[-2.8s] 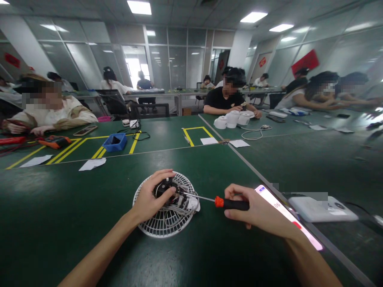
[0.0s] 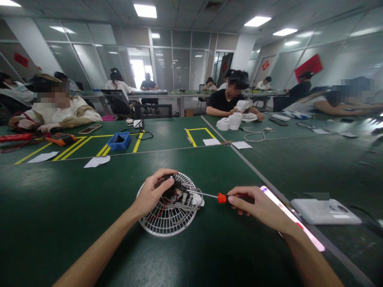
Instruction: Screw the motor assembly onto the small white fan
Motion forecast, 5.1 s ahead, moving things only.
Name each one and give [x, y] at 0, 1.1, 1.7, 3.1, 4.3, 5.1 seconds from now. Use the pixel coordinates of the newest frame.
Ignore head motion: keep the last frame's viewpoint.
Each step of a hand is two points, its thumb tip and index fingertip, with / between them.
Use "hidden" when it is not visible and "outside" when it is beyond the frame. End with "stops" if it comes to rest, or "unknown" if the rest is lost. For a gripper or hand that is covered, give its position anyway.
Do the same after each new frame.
left hand: [173, 178]/[177, 174] [172, 181]/[176, 172] [177, 188]/[176, 174] [175, 186]/[176, 175] [176, 191]/[177, 179] [176, 190]/[176, 180]
right hand: [225, 198]/[226, 203] [224, 196]/[224, 196] [224, 191]/[223, 192] [223, 192]/[228, 202] [227, 200]/[231, 192] [234, 177]/[235, 183]

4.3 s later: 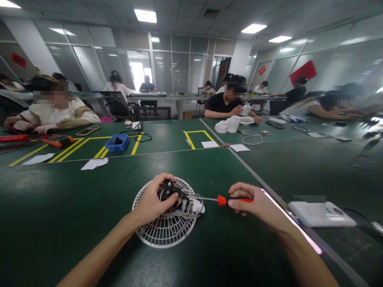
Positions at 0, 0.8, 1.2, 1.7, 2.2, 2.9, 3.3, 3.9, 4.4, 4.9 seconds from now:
red and black screwdriver: [224, 201] [224, 196] [225, 197] [220, 194] [220, 192] stops
right hand: [226, 203]/[230, 195] [232, 180]/[233, 186] [233, 187]/[235, 183] [236, 182]/[229, 181] [233, 193]/[233, 176] [234, 189]/[232, 177] [234, 181]/[227, 179] [230, 182]/[225, 180] [234, 177]/[226, 180] [235, 185]/[230, 175]

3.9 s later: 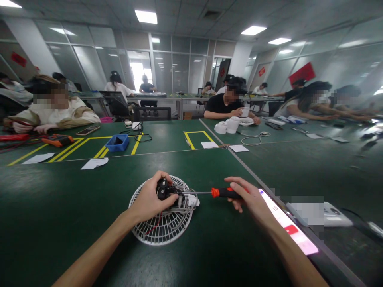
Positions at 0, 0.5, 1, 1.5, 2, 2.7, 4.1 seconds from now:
left hand: [175, 194]/[169, 183] [176, 194]/[176, 178] [175, 194]/[177, 177] [175, 195]/[182, 189] [176, 194]/[179, 189] [176, 195]/[181, 181] [174, 196]/[179, 179]
right hand: [229, 182]/[224, 180] [233, 178]/[225, 180] [234, 185]/[229, 175] [235, 187]/[229, 175] [233, 190]/[227, 177] [227, 184]/[220, 186] [228, 199]/[220, 185]

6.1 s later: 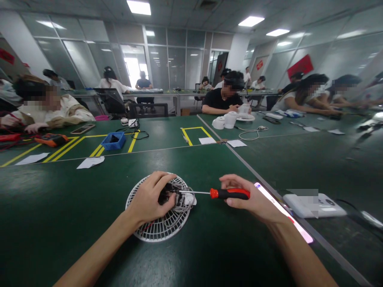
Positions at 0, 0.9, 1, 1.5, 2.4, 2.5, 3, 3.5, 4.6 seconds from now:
red and black screwdriver: [217, 194] [216, 196] [216, 195] [217, 195] [216, 195] [216, 195] [218, 193] [228, 196] [219, 190]
left hand: [172, 193]/[176, 177] [172, 193]/[176, 177] [172, 192]/[175, 178] [172, 192]/[175, 179] [172, 192]/[175, 180] [172, 192]/[175, 180] [172, 192]/[175, 185] [172, 192]/[175, 184] [168, 191]/[166, 171]
right hand: [226, 196]/[220, 182] [219, 189]/[215, 185] [219, 194]/[217, 184] [220, 198]/[218, 184] [220, 193]/[219, 186] [219, 193]/[218, 187] [222, 191]/[221, 185] [227, 180]/[229, 173] [210, 187]/[213, 174]

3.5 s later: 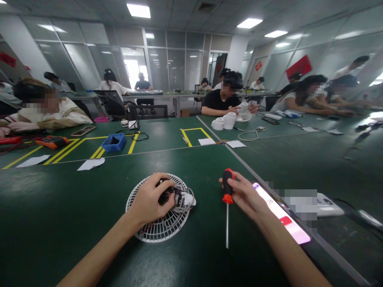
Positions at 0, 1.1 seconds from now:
red and black screwdriver: [227, 196] [219, 191]
left hand: [172, 193]/[175, 185] [168, 192]/[166, 172]
right hand: [226, 181]/[228, 174] [210, 188]/[213, 175]

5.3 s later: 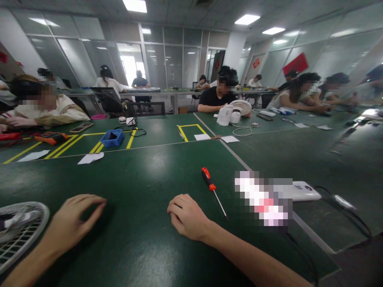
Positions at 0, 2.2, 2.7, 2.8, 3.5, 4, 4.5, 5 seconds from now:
white fan grille with motor assembly: [11, 233] [129, 187] [168, 184] stops
right hand: [173, 214]/[168, 215] [172, 209]/[176, 210] [161, 235]/[171, 230] [163, 230]/[172, 228] [177, 210]/[175, 212] [177, 206]/[171, 210] [188, 195]/[183, 202] [207, 179]/[209, 168]

